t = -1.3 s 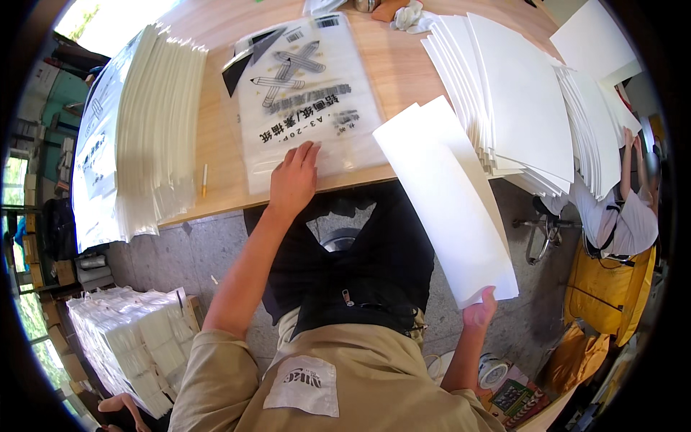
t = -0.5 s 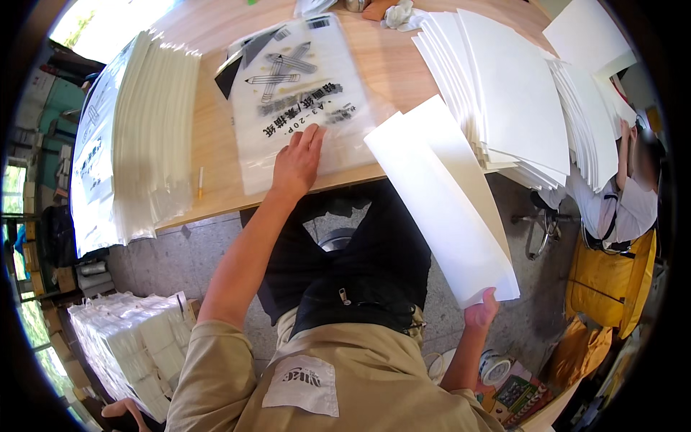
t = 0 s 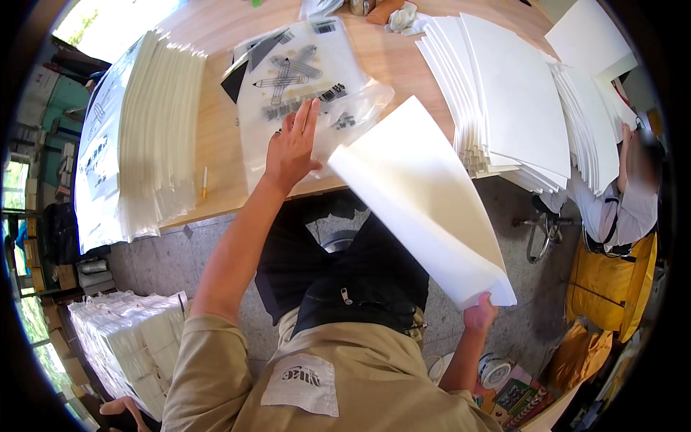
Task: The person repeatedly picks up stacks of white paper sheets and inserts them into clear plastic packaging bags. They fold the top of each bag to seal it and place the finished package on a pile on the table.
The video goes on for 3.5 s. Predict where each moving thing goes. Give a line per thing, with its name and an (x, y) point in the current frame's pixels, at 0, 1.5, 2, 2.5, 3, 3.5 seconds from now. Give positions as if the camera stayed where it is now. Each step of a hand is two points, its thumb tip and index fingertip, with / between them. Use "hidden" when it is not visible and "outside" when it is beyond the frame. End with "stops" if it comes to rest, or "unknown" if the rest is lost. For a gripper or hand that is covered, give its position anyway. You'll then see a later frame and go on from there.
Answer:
stack of white paper sheets: (430, 200) (415, 181) (410, 184) (402, 189) (390, 200) (399, 194)
clear printed plastic packaging bag: (304, 105) (325, 96) (321, 101) (309, 103) (316, 115) (305, 100)
left hand: (314, 151)/(316, 101) (321, 163)/(367, 120) (345, 187)/(389, 146) (371, 128)/(381, 100) (395, 127)/(402, 122) (305, 190)/(278, 159)
right hand: (483, 292)/(490, 272) (462, 282)/(467, 274) (452, 282)/(461, 272) (449, 284)/(457, 270) (447, 285)/(456, 269) (459, 277)/(469, 267)

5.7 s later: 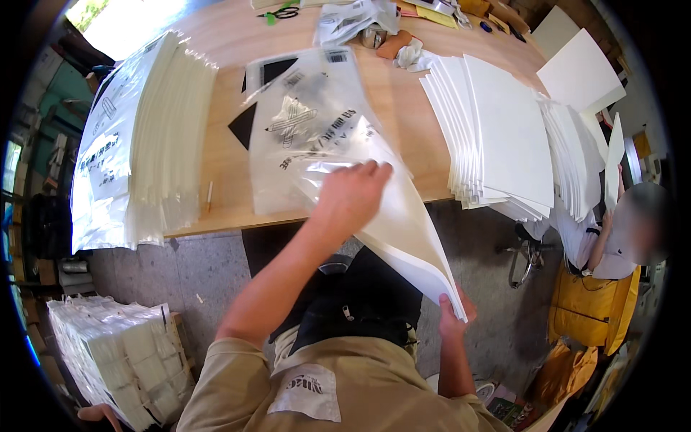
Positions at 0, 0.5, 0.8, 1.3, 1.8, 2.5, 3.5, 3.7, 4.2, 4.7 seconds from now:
stack of white paper sheets: (394, 216) (397, 200) (393, 203) (387, 201) (373, 192) (357, 164) (359, 147) (364, 150) (362, 149) (344, 160)
clear printed plastic packaging bag: (313, 138) (336, 125) (331, 127) (323, 124) (334, 145) (352, 155) (362, 164) (369, 165) (364, 164) (347, 170)
left hand: (374, 182)/(378, 177) (391, 217)/(382, 178) (348, 221)/(304, 185) (330, 191)/(332, 191) (325, 245)/(305, 245) (415, 234)/(424, 227) (420, 302)/(438, 284) (397, 284)/(395, 256) (353, 246)/(353, 227) (312, 259)/(308, 255)
right hand: (442, 294)/(451, 277) (438, 287)/(447, 276) (440, 278)/(448, 268) (434, 276)/(443, 265) (419, 274)/(426, 262) (402, 254)/(411, 238) (391, 218)/(397, 205) (397, 207)/(405, 195) (385, 198)/(393, 193) (394, 205)/(402, 189)

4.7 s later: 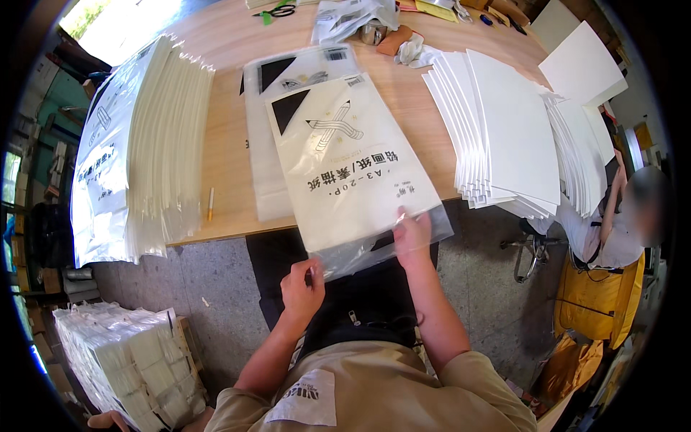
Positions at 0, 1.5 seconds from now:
stack of white paper sheets: (348, 162) (90, 151)
clear printed plastic packaging bag: (351, 173) (92, 163)
left hand: (318, 264)/(314, 261) (72, 213)/(65, 194)
right hand: (400, 207)/(408, 190) (117, 221)/(118, 216)

